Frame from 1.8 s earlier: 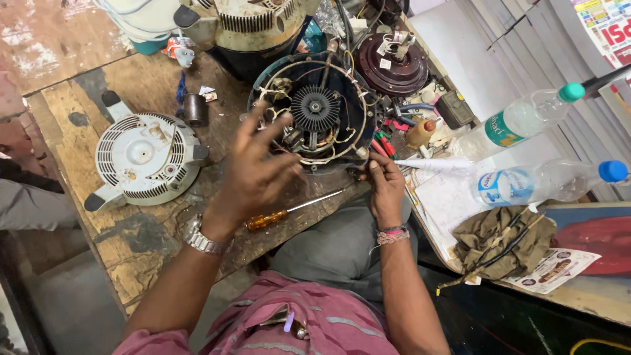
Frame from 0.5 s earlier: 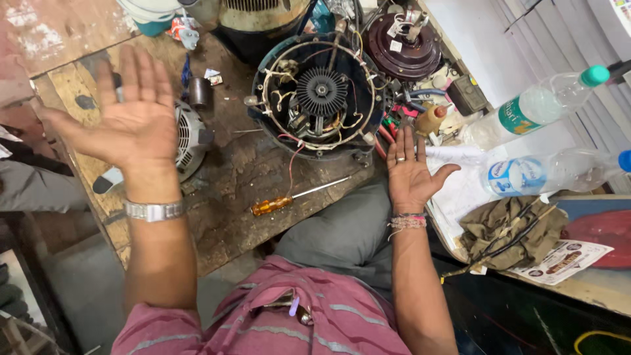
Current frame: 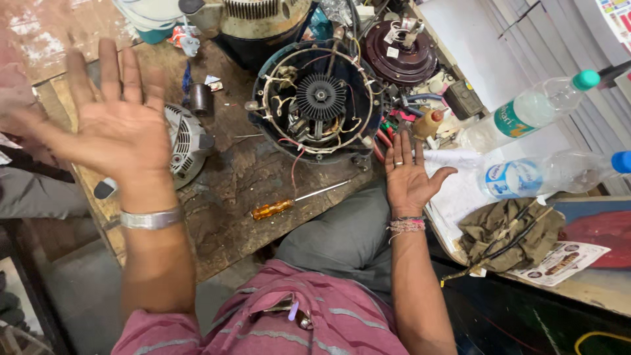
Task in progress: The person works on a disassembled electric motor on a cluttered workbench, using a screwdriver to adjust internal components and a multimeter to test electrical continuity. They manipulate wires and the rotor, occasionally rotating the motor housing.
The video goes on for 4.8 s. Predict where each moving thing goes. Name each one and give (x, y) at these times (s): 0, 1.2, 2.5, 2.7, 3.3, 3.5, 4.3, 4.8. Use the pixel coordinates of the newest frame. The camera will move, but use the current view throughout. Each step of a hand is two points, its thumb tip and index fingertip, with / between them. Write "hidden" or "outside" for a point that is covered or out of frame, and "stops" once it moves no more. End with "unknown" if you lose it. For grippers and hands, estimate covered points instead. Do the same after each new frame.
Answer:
black test probe with taped collar: (507, 229) (507, 229) (507, 229) (507, 229) (507, 229) (513, 233) (384, 208) (344, 193)
black test probe with tan-sleeved lead: (519, 238) (519, 238) (519, 238) (519, 238) (519, 238) (524, 241) (395, 240) (347, 197)
left hand: (29, 117)/(69, 50) (107, 173)/outside (269, 150)/(264, 139) (260, 175)/(253, 169) (314, 235)/(317, 228) (321, 241)/(323, 232) (374, 235)/(385, 230) (354, 224)/(367, 215)
right hand: (459, 166)/(418, 133) (594, 250)/outside (417, 307)/(426, 315) (411, 311)/(420, 320) (476, 246)/(507, 241) (487, 251)/(520, 248) (370, 258)/(368, 245) (407, 274)/(413, 249)

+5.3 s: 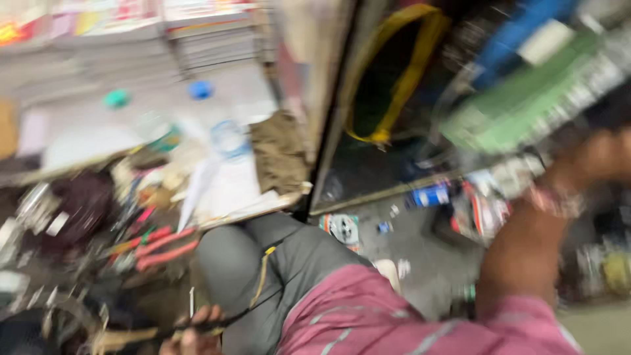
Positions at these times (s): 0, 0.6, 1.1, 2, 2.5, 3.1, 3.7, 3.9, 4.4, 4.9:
black test probe with taped collar: (163, 334) (164, 337) (167, 303) outside outside outside outside outside outside outside
black test probe with tan-sleeved lead: (166, 339) (166, 342) (173, 295) (146, 287) (39, 221) (9, 295) (9, 296) (11, 294) (39, 289) (38, 289)
left hand: (170, 309)/(184, 290) (168, 318)/(176, 305) (190, 311)/(180, 303) outside outside outside outside outside outside outside
right hand: (629, 111)/outside (577, 24)/(566, 21) unknown

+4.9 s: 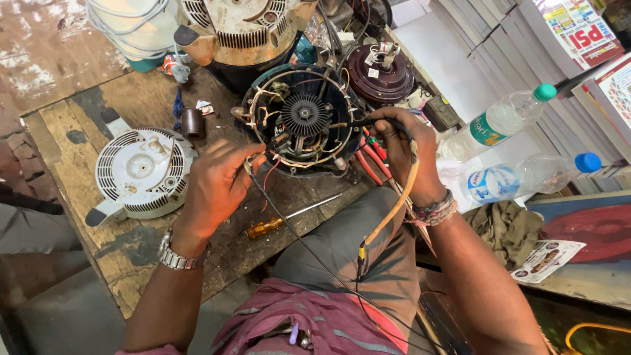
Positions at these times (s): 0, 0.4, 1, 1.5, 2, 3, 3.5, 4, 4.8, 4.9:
black test probe with taped collar: (272, 146) (272, 145) (269, 144) (275, 153) (276, 150) (252, 183) (238, 227) (238, 226) (240, 218) (239, 218)
black test probe with tan-sleeved lead: (364, 122) (367, 122) (360, 109) (360, 109) (360, 108) (428, 107) (408, 129) (402, 141) (328, 168) (326, 168)
left hand: (262, 163)/(260, 147) (261, 161)/(260, 147) (260, 161)/(258, 146) (257, 168)/(264, 151) (265, 165)/(268, 148) (234, 211)/(243, 195) (207, 255)/(231, 231) (205, 258)/(230, 231) (208, 248)/(229, 224) (207, 247)/(229, 223)
right hand: (380, 121)/(375, 116) (379, 121)/(376, 114) (375, 112)/(372, 103) (374, 111)/(372, 103) (377, 108)/(374, 101) (445, 125)/(451, 125) (431, 143)/(437, 137) (424, 156)/(429, 151) (318, 174)/(318, 160) (316, 174)/(315, 161)

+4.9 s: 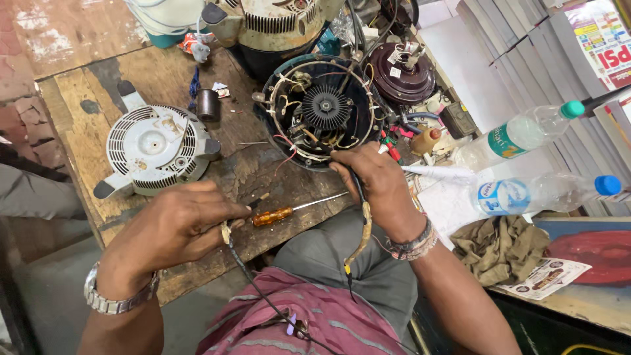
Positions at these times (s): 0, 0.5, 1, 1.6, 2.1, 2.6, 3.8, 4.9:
black test probe with taped collar: (252, 204) (254, 204) (251, 198) (248, 199) (247, 196) (251, 195) (251, 196) (268, 218)
black test probe with tan-sleeved lead: (345, 163) (352, 158) (351, 157) (349, 156) (374, 148) (375, 119) (379, 134) (378, 135)
left hand: (218, 231)/(242, 209) (219, 230)/(243, 207) (218, 225)/(243, 203) (221, 227)/(243, 203) (221, 224)/(242, 201) (222, 223)/(244, 201) (224, 223)/(245, 201) (230, 238)/(258, 218)
right hand: (334, 168)/(335, 155) (354, 169)/(357, 159) (353, 168)/(355, 157) (355, 164)/(356, 153) (383, 156)/(387, 147) (380, 130)/(384, 120) (386, 142)/(389, 133) (386, 143)/(390, 133)

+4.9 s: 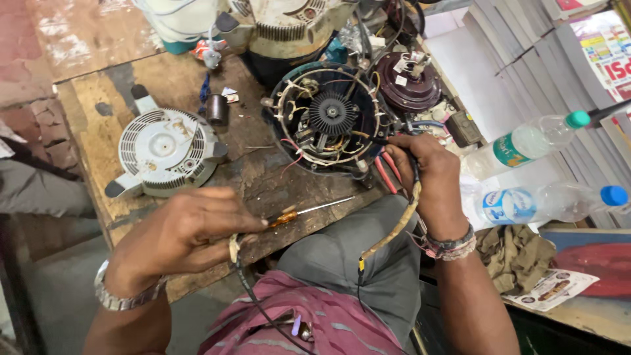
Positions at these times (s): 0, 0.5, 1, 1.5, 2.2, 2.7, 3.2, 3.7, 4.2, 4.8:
black test probe with taped collar: (272, 220) (289, 155) (292, 154) (293, 153) (291, 152) (292, 151) (295, 152) (293, 152) (293, 152) (298, 145)
black test probe with tan-sleeved lead: (383, 141) (382, 142) (382, 141) (383, 128) (383, 126) (386, 139) (384, 144) (383, 143) (382, 140) (403, 134)
left hand: (234, 238)/(262, 219) (269, 166)/(288, 149) (268, 166)/(290, 150) (270, 164)/(289, 150) (269, 164)/(289, 149) (269, 163)/(290, 148) (269, 163)/(292, 149) (274, 164)/(292, 149) (271, 163)/(291, 149) (268, 168)/(291, 152)
right hand: (390, 149)/(394, 139) (391, 149)/(392, 139) (391, 148)/(394, 138) (392, 141)/(397, 131) (390, 139)/(394, 130) (393, 147)/(397, 140) (390, 152)/(394, 144) (390, 152)/(392, 143) (390, 150)/(394, 140) (414, 147)/(417, 137)

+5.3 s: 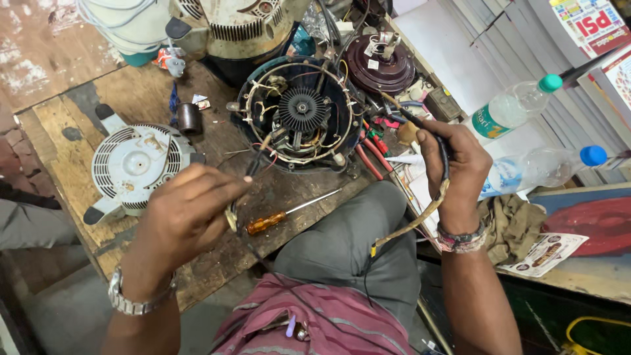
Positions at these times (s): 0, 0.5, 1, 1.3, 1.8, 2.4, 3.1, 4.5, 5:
black test probe with taped collar: (254, 164) (345, 185) (355, 191) (385, 213) (422, 226) (406, 218) (564, 245) (475, 212) (475, 212)
black test probe with tan-sleeved lead: (414, 118) (430, 170) (385, 207) (388, 216) (407, 224) (403, 218) (572, 251) (482, 215) (482, 215)
left hand: (234, 198)/(251, 184) (329, 249)/(352, 220) (364, 241)/(364, 209) (380, 249)/(382, 218) (398, 255)/(407, 245) (388, 245)/(396, 237) (531, 264)/(523, 222) (235, 89)/(229, 67) (240, 84)/(241, 69)
right hand: (423, 131)/(429, 124) (429, 214)/(422, 196) (381, 248)/(391, 233) (390, 255)/(397, 247) outside outside outside (334, 218)/(335, 212) (431, 146)/(419, 155)

